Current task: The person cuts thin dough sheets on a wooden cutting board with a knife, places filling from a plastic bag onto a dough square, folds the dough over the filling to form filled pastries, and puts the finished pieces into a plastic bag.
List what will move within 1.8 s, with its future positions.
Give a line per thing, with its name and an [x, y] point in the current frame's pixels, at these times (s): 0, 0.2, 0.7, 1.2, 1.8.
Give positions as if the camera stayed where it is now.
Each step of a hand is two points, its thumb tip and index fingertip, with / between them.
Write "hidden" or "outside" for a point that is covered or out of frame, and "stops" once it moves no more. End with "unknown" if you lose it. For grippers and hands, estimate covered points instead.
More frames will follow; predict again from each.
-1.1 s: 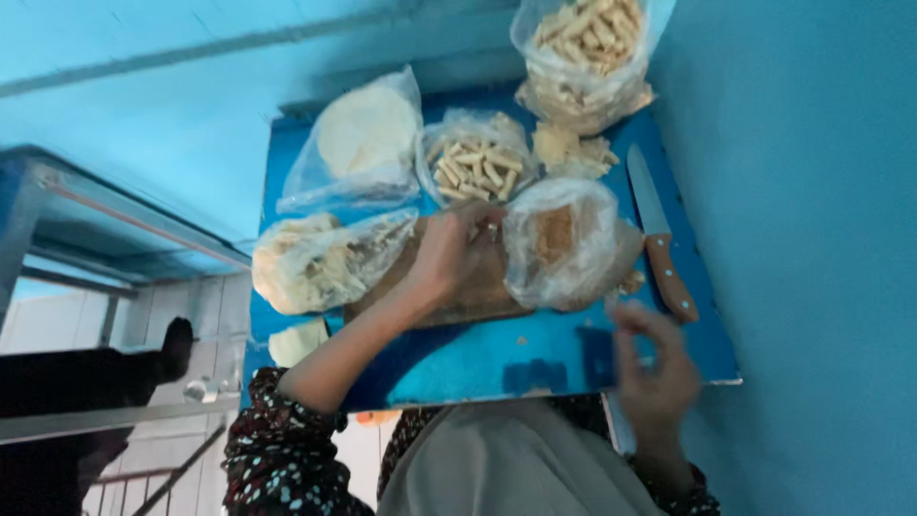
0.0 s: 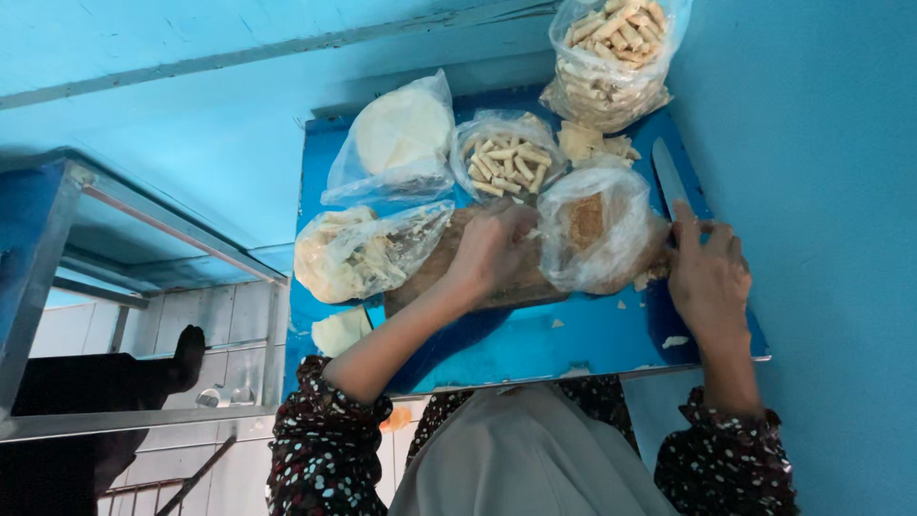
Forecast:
kitchen knife with wooden handle: [683, 218] [684, 222] [606, 295] [575, 321] [558, 301]
left hand: [523, 240]/[534, 219] [526, 252]/[533, 231] [516, 273]/[521, 266] [512, 276]/[515, 269] [499, 276]/[508, 264]
right hand: [671, 250]/[683, 204] [685, 244]/[695, 197] [624, 353]/[653, 292] [587, 372]/[591, 317] [575, 348]/[566, 288]

